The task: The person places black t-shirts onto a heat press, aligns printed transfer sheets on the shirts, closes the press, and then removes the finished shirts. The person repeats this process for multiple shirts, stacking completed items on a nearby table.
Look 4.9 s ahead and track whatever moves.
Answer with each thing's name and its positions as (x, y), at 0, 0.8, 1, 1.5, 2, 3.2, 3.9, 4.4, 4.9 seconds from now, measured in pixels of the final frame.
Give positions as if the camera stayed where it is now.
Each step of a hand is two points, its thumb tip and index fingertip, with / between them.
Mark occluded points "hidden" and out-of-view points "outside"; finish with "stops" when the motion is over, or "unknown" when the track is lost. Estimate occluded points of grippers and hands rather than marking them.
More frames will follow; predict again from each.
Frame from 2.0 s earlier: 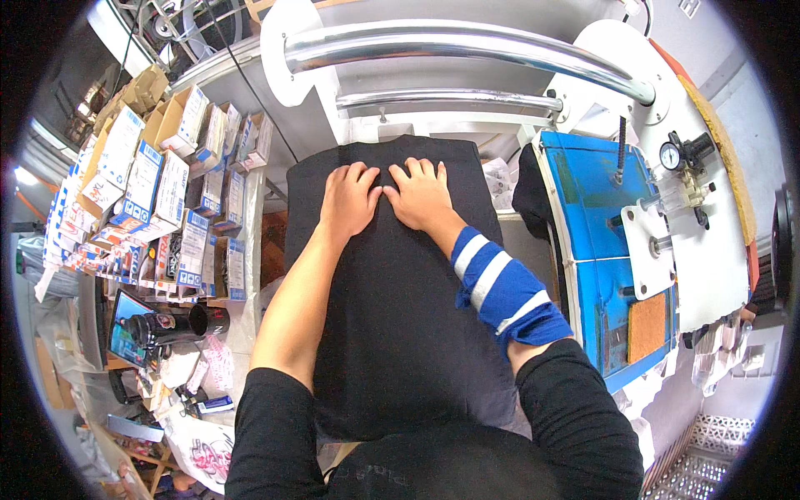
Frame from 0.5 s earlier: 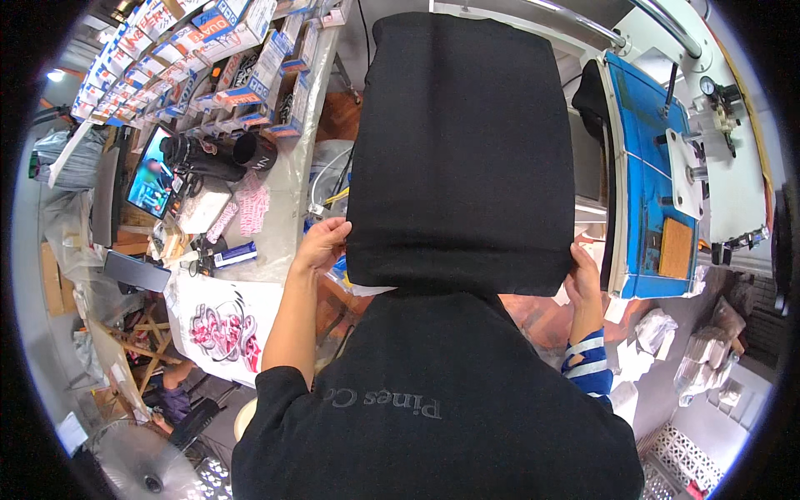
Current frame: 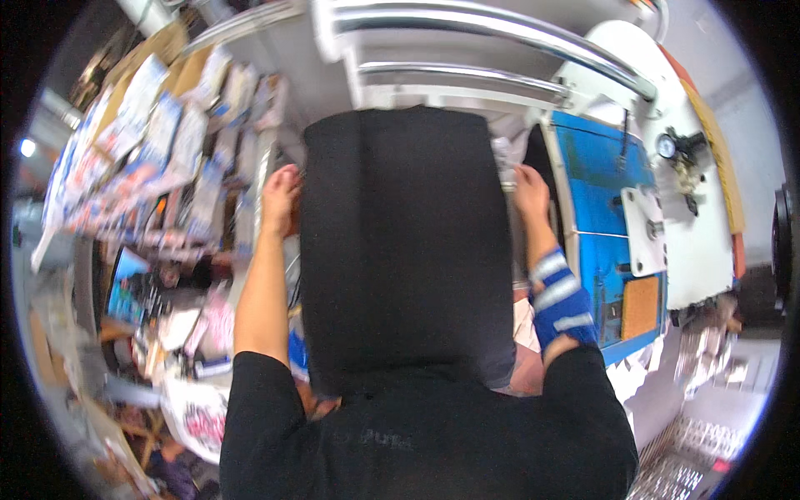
printed transfer sheet with pink microscope design: (204, 421) (204, 421) (204, 421) (204, 421) (204, 421) (204, 421) (214, 424) (184, 446) (362, 350)
left hand: (287, 172)/(293, 167) (392, 146)/(395, 132) (390, 138)/(393, 132) (308, 157)/(314, 160) (293, 196)/(292, 195) (307, 337)/(312, 331) (258, 398)/(241, 403) (197, 471)/(199, 458) (407, 396)/(406, 366)
right hand: (516, 168)/(516, 167) (397, 158)/(403, 134) (402, 147)/(405, 135) (506, 149)/(502, 154) (510, 186)/(512, 189) (519, 315)/(512, 312) (523, 270)/(543, 251) (392, 332)/(388, 312) (425, 317)/(419, 314)

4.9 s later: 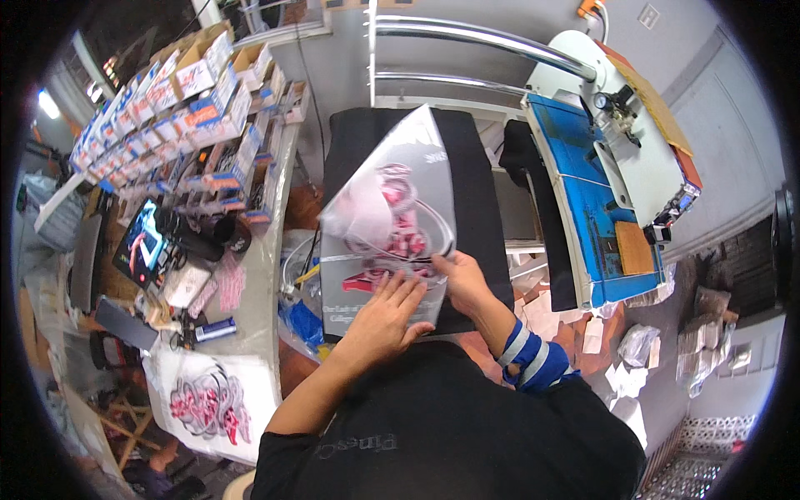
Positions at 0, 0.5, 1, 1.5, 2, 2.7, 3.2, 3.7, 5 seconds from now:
printed transfer sheet with pink microscope design: (390, 227) (412, 199) (419, 194) (420, 191) (419, 193) stops
left hand: (422, 319)/(420, 285) (389, 274)/(385, 245) (410, 135)/(410, 125) (355, 124)/(354, 126) (441, 132)/(446, 127) (372, 279)/(369, 248) (371, 270)/(369, 243) stops
right hand: (432, 255)/(426, 256) (464, 246)/(477, 226) (454, 285)/(468, 254) (454, 286)/(467, 255) (454, 287)/(468, 256) (462, 274)/(470, 246) (462, 269)/(470, 242) (460, 268)/(468, 242) unknown

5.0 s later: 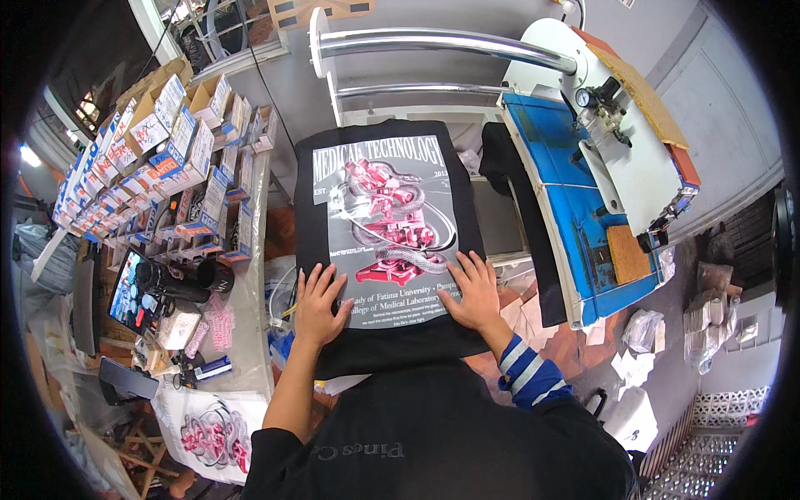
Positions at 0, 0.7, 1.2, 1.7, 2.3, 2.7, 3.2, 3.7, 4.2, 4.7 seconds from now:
black t-shirt: (388, 231) (388, 231) (388, 231) (388, 231) (388, 231) (388, 231) (393, 245) stops
left hand: (349, 303)/(343, 276) (349, 303)/(343, 277) (351, 306)/(346, 279) (351, 301)/(346, 277) (362, 155)/(371, 144) (353, 160)/(357, 147) (309, 304)/(299, 287) (288, 302)/(290, 299) (292, 306)/(290, 300) (343, 310)/(331, 294)

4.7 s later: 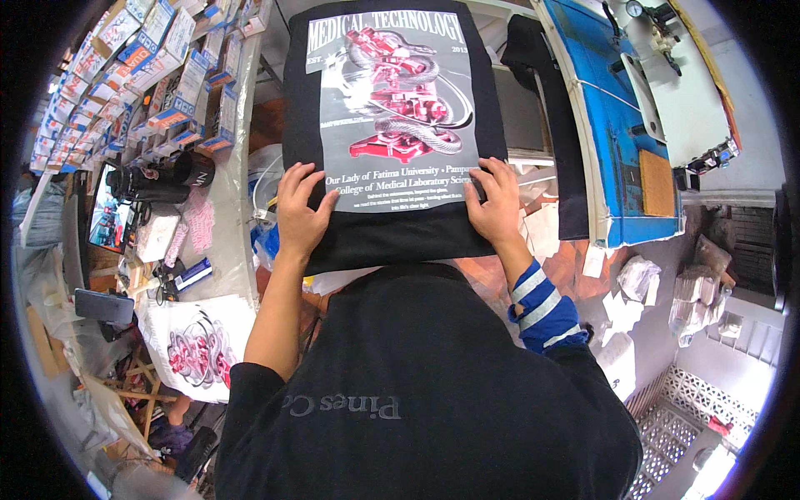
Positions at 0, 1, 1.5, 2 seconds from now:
left hand: (333, 194)/(321, 175) (306, 215)/(317, 211) (280, 176)/(291, 178) (268, 190)/(266, 181)
right hand: (470, 186)/(474, 172) (472, 183)/(476, 172) (503, 156)/(507, 153) (516, 171)/(513, 164)

